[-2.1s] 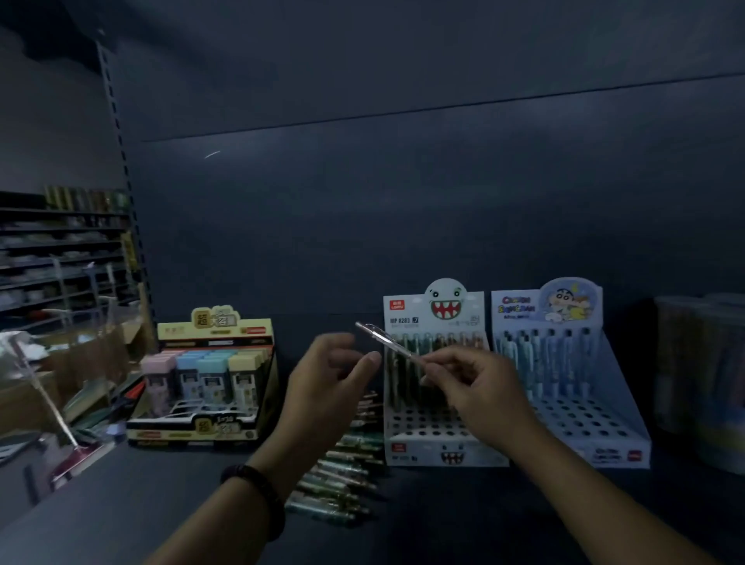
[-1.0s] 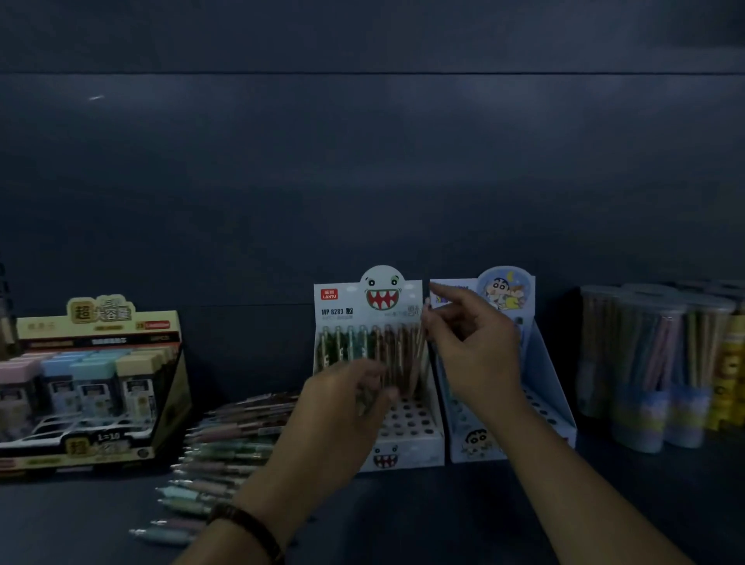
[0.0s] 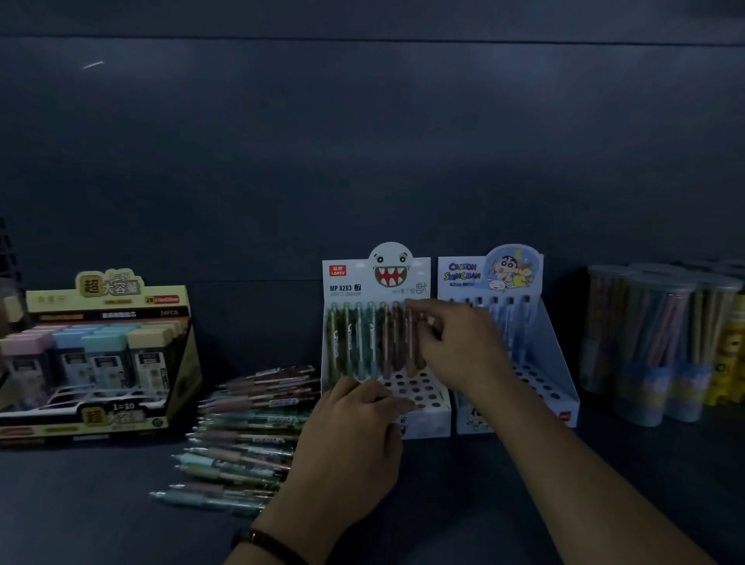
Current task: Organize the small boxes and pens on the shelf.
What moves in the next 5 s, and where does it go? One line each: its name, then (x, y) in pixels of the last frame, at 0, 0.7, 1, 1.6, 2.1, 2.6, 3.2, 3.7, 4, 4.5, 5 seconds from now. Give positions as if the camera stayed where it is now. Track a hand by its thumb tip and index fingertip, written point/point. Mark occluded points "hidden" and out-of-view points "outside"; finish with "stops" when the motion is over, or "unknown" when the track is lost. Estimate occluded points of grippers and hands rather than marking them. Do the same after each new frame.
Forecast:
pink mechanical pencil: (417, 335) (424, 319) (424, 319) hidden hidden hidden hidden hidden hidden hidden hidden
pink mechanical pencil: hidden hidden hidden (370, 323) (416, 322) (402, 333) (399, 338) (413, 334) stops
left hand: (397, 418)/(415, 393) (236, 391)/(247, 380) (234, 396)/(248, 383) (330, 355)/(341, 356) (392, 410)/(394, 398) (387, 415)/(396, 399) (385, 407)/(405, 396) (380, 409)/(392, 391) (338, 389)/(344, 364) (242, 500)/(260, 479) (248, 503)/(263, 481)
right hand: (424, 320)/(406, 294) (376, 348)/(359, 338) (380, 352)/(366, 351) (388, 320)/(385, 297) (421, 297)/(425, 273) (406, 304)/(406, 283) (397, 313)/(399, 296) (411, 318)/(398, 288) (391, 332)/(382, 321) (334, 418)/(338, 419) (310, 478)/(309, 465)

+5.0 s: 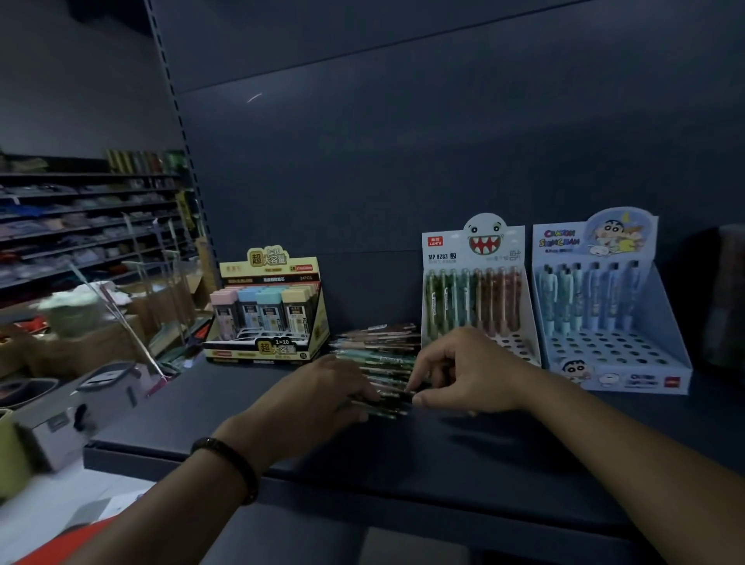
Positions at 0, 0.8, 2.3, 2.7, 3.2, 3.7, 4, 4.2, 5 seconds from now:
brown mechanical pencil: hidden (381, 341) (480, 282) (472, 288) (478, 286) stops
left hand: (370, 410)/(379, 399) (382, 346)/(384, 344) (494, 361)/(502, 362) (488, 361)/(493, 370) (486, 360)/(495, 364) (367, 352)/(376, 351) (344, 359)/(352, 354) (350, 362)/(357, 353) (368, 330)/(376, 332)
right hand: (414, 397)/(413, 389) (426, 348)/(423, 333) (492, 270)/(493, 255) (488, 278)/(476, 262) (501, 289)/(481, 256) (448, 329)/(444, 335) (435, 346)/(435, 352) (438, 343)/(439, 351) (447, 319)/(441, 313)

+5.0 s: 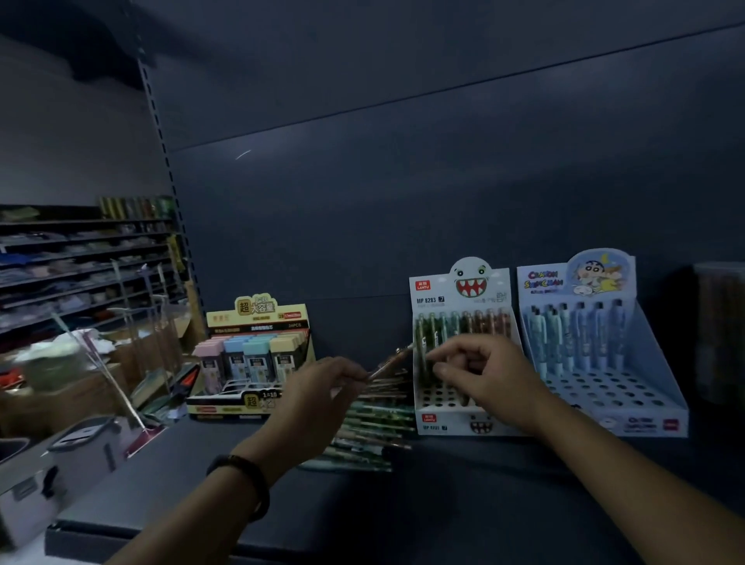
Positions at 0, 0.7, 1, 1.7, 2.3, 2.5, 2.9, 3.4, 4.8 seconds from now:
brown mechanical pencil: (382, 368) (496, 326) (497, 332) (483, 340) stops
left hand: (358, 381)/(366, 382) (473, 395)/(475, 388) (485, 421)/(499, 403) (471, 425)/(491, 408) (471, 427)/(490, 408) (472, 423)/(492, 405) (470, 426)/(489, 408) (451, 408)/(460, 388) (418, 353)/(431, 353)
right hand: (437, 367)/(431, 361) (510, 294)/(514, 272) (506, 306)/(508, 285) (489, 316)/(488, 295) (480, 324)/(474, 306) (501, 323)/(482, 312) (499, 334)/(474, 309) (468, 347)/(455, 340) (460, 340)/(459, 322)

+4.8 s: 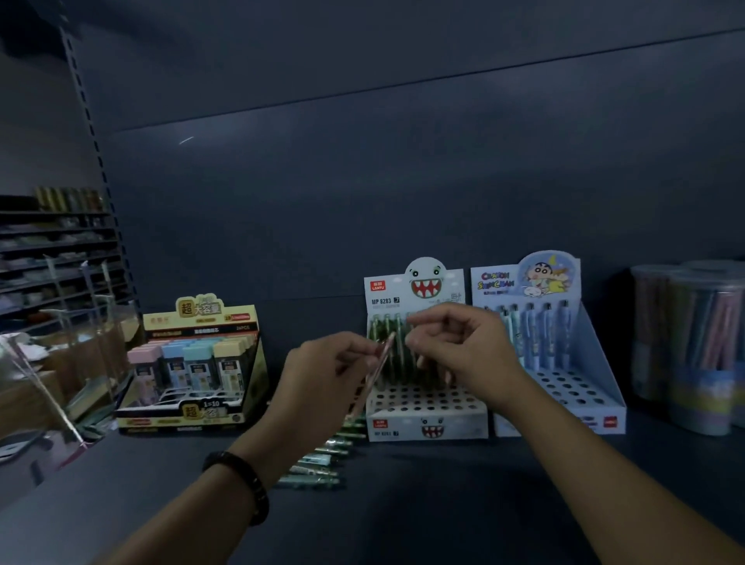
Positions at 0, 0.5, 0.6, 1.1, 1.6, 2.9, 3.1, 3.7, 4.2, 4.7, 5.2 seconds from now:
pink mechanical pencil: (375, 373) (463, 335) (474, 327) (459, 342) (456, 344) (449, 351) stops
teal mechanical pencil: (305, 480) (305, 480) (305, 480) (305, 480) (305, 480) (305, 480) (305, 480) (305, 458) (376, 371) (419, 334) (405, 342)
left hand: (369, 357)/(381, 356) (442, 352)/(443, 342) (455, 386)/(457, 378) (460, 416)/(477, 397) (454, 415)/(475, 397) (296, 433)/(305, 430) (282, 470)/(293, 463) (293, 455)/(298, 455) (365, 388)/(371, 390) (395, 414)/(394, 409) (395, 421)/(401, 409)
right hand: (411, 342)/(411, 323) (472, 298)/(472, 282) (487, 294)/(486, 280) (462, 314)/(461, 296) (470, 315)/(456, 299) (370, 403)/(368, 402) (351, 457)/(351, 448) (350, 447)/(347, 429) (392, 356)/(388, 345) (438, 295)/(445, 285) (412, 304)/(415, 296)

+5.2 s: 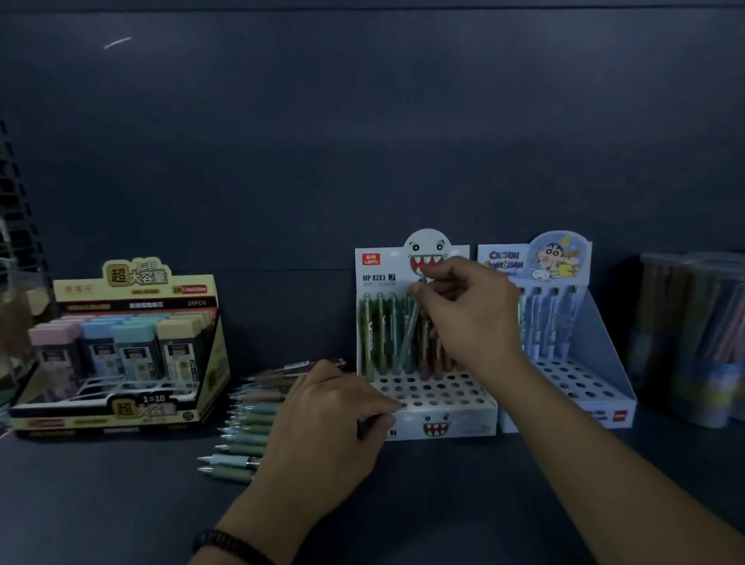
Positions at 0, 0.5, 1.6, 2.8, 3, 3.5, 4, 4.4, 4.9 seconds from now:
teal mechanical pencil: (411, 326) (396, 340) (401, 335) stops
green mechanical pencil: (277, 486) (277, 486) (277, 486) (384, 360) (397, 327) (395, 322) (388, 330) (383, 338) (383, 337)
left hand: (394, 419)/(401, 404) (385, 424)/(398, 403) (275, 439)/(286, 434) (364, 378)/(370, 394) (364, 354)/(362, 342) (401, 409)/(399, 405) (385, 416)/(393, 406) (385, 418)/(394, 404) (383, 408)/(391, 405)
right hand: (417, 283)/(421, 274) (390, 309)/(392, 292) (375, 433)/(369, 441) (399, 349)/(394, 344) (403, 291)/(406, 274) (398, 287)/(399, 267) (389, 298)/(389, 275) (393, 312)/(382, 291) (401, 324)/(381, 290)

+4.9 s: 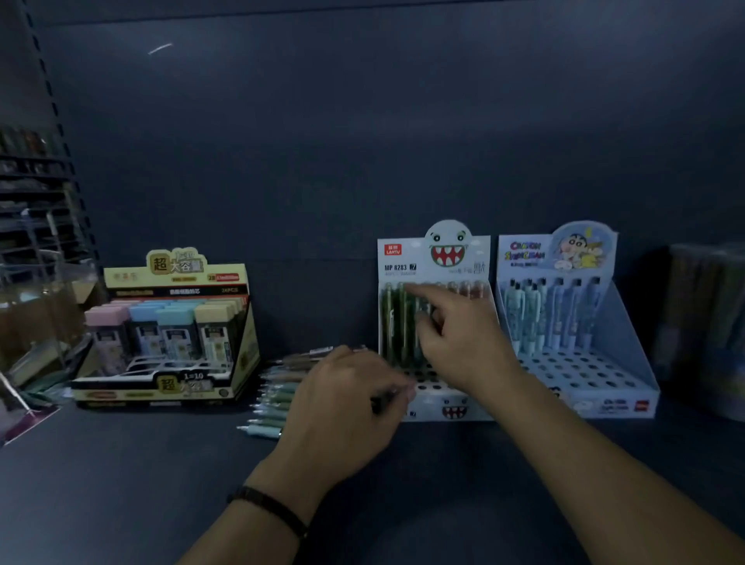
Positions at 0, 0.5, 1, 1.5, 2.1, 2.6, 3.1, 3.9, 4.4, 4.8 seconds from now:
light blue cartoon pen: (262, 431) (262, 431) (292, 478) (316, 482) (386, 394) (606, 303) (595, 300) (568, 308) (543, 320) (543, 320)
left hand: (405, 390)/(413, 387) (295, 413)/(301, 414) (308, 445)/(305, 441) (313, 447)/(308, 451) (352, 421)/(352, 430) (572, 350)/(562, 349) (557, 398)/(569, 380) (552, 397)/(566, 382) (546, 401)/(561, 382) (520, 371)/(531, 353)
right hand: (423, 311)/(403, 278) (382, 384)/(381, 397) (339, 448)/(349, 442) (337, 454)/(349, 451) (414, 352)/(415, 354) (579, 289)/(588, 252) (585, 285)/(591, 251) (564, 294)/(568, 264) (569, 305)/(555, 276) (556, 307)/(549, 297)

